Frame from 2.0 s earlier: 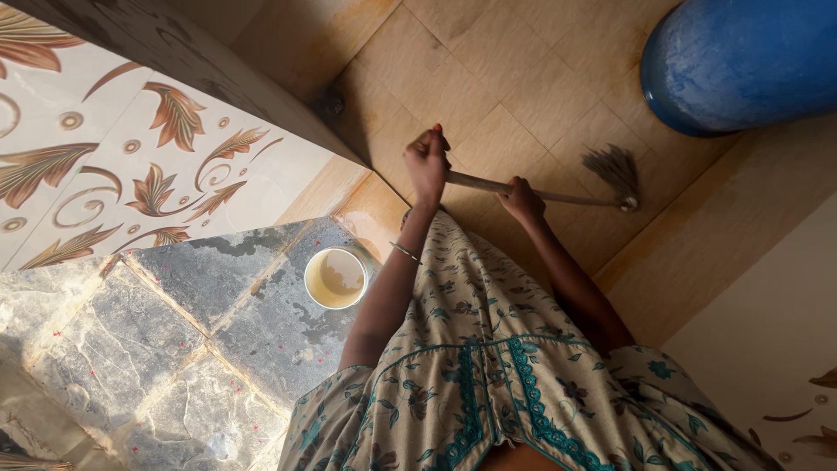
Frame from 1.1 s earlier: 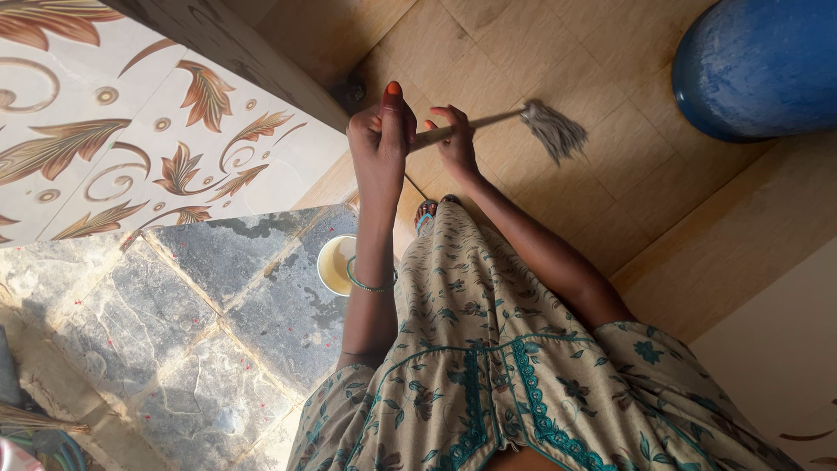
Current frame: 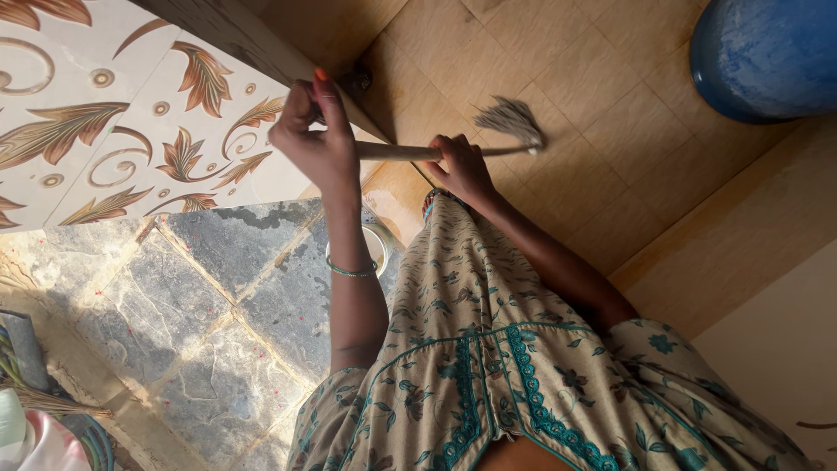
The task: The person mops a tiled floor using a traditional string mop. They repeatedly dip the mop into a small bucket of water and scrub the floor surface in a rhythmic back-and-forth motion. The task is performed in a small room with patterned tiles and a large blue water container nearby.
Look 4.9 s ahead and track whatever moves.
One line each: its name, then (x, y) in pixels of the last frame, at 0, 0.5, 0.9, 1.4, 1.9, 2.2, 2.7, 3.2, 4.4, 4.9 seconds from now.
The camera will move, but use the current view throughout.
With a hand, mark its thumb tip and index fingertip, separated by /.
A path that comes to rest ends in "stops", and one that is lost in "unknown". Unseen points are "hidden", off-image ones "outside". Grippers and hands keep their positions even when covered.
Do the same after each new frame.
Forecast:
string mop with wooden handle: (492, 152) (557, 215) (537, 188) (436, 105) (398, 93) (442, 121) (557, 213) (580, 199) (452, 45) (519, 85)
left hand: (322, 74)/(334, 113) (468, 117)/(467, 147) (452, 96)/(450, 139) (405, 120)/(402, 157) (414, 119)/(414, 137) (292, 76)/(315, 120) (440, 108)/(444, 133) (514, 120)/(505, 147) (430, 74)/(426, 106) (401, 55)/(405, 91)
right hand: (426, 163)/(435, 155) (495, 205)/(517, 182) (470, 180)/(504, 160) (398, 137)/(409, 105) (393, 125)/(391, 117) (395, 145)/(401, 133) (497, 198)/(510, 188) (540, 168)/(574, 186) (423, 85)/(434, 87) (456, 100)/(466, 108)

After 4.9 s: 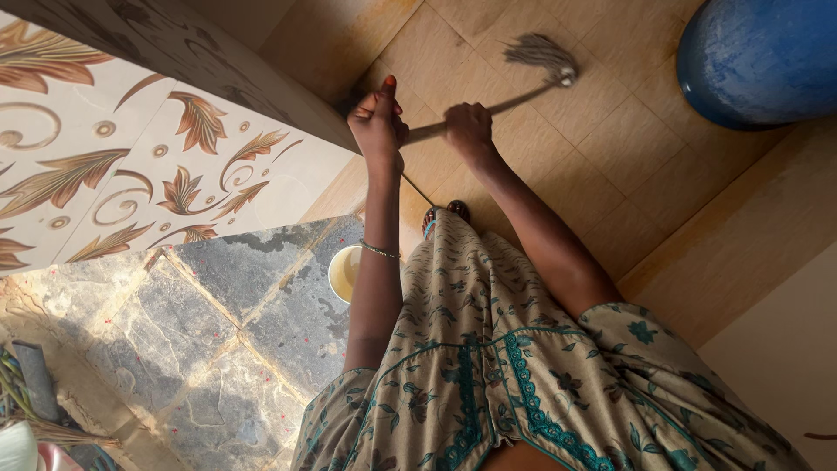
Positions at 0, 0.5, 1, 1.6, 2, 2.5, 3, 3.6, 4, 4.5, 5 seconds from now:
string mop with wooden handle: (502, 106) (615, 189) (615, 142) (515, 44) (446, 58) (473, 85) (554, 187) (527, 141) (441, 72) (411, 82) (431, 136)
left hand: (386, 83)/(391, 117) (534, 165)/(531, 184) (557, 96)/(547, 120) (513, 101)/(504, 116) (498, 113)/(488, 128) (370, 73)/(372, 109) (445, 87)/(455, 117) (430, 58)/(438, 98) (448, 99)/(448, 120) (440, 103)/(437, 130) (329, 69)/(354, 105)
right hand: (444, 122)/(454, 129) (560, 188)/(565, 188) (557, 125)/(596, 119) (480, 82)/(492, 50) (440, 119)/(447, 101) (430, 117)/(438, 100) (492, 178)/(509, 161) (458, 143)/(510, 124) (429, 112)/(437, 85) (419, 116)/(416, 109) (421, 145)/(435, 133)

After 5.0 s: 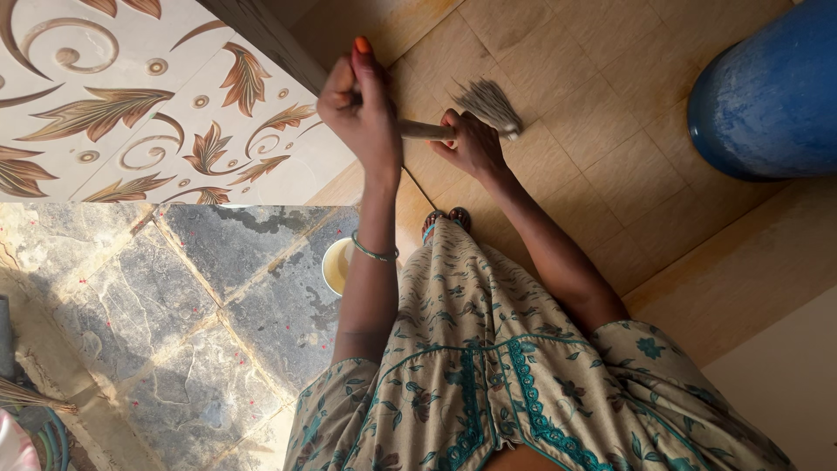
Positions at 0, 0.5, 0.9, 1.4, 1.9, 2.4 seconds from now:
string mop with wooden handle: (447, 132) (552, 225) (552, 229) (475, 145) (412, 111) (433, 151)
left hand: (361, 46)/(380, 87) (450, 104)/(460, 133) (475, 124)/(485, 133) (426, 83)/(428, 126) (448, 133)/(446, 158) (331, 60)/(350, 100)
right hand: (433, 141)/(449, 132) (500, 214)/(515, 196) (486, 215)/(529, 193) (413, 164)/(450, 129) (418, 138)/(412, 125) (417, 162)/(427, 144)

